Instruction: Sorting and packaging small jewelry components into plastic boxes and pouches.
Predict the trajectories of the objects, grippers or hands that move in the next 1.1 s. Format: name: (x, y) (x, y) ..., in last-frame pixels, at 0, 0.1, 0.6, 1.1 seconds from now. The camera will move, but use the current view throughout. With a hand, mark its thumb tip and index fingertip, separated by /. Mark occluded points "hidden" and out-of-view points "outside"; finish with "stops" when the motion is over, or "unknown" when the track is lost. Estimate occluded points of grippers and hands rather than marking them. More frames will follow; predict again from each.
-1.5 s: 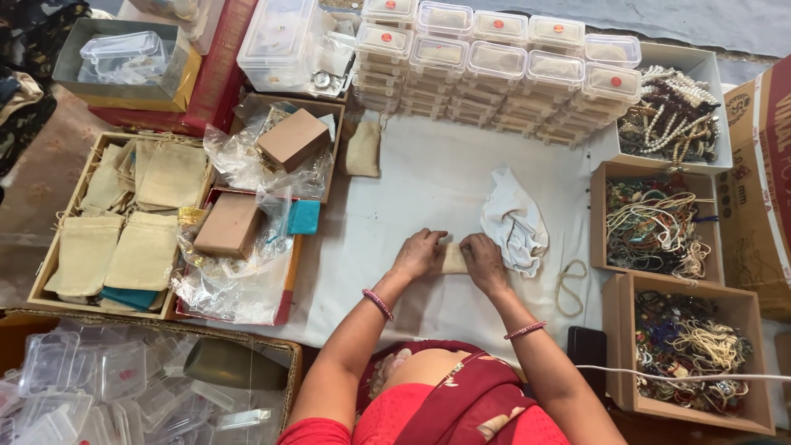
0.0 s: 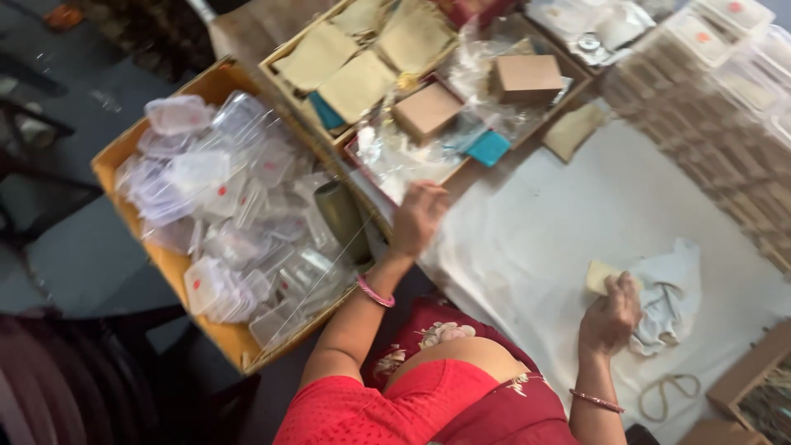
left hand: (444, 202)/(441, 191) (379, 182)/(372, 173) (335, 259)/(299, 240) (323, 246)/(298, 236)
right hand: (607, 297)/(606, 281) (597, 298)/(592, 282) (592, 294)/(590, 278) (591, 293)/(590, 276)

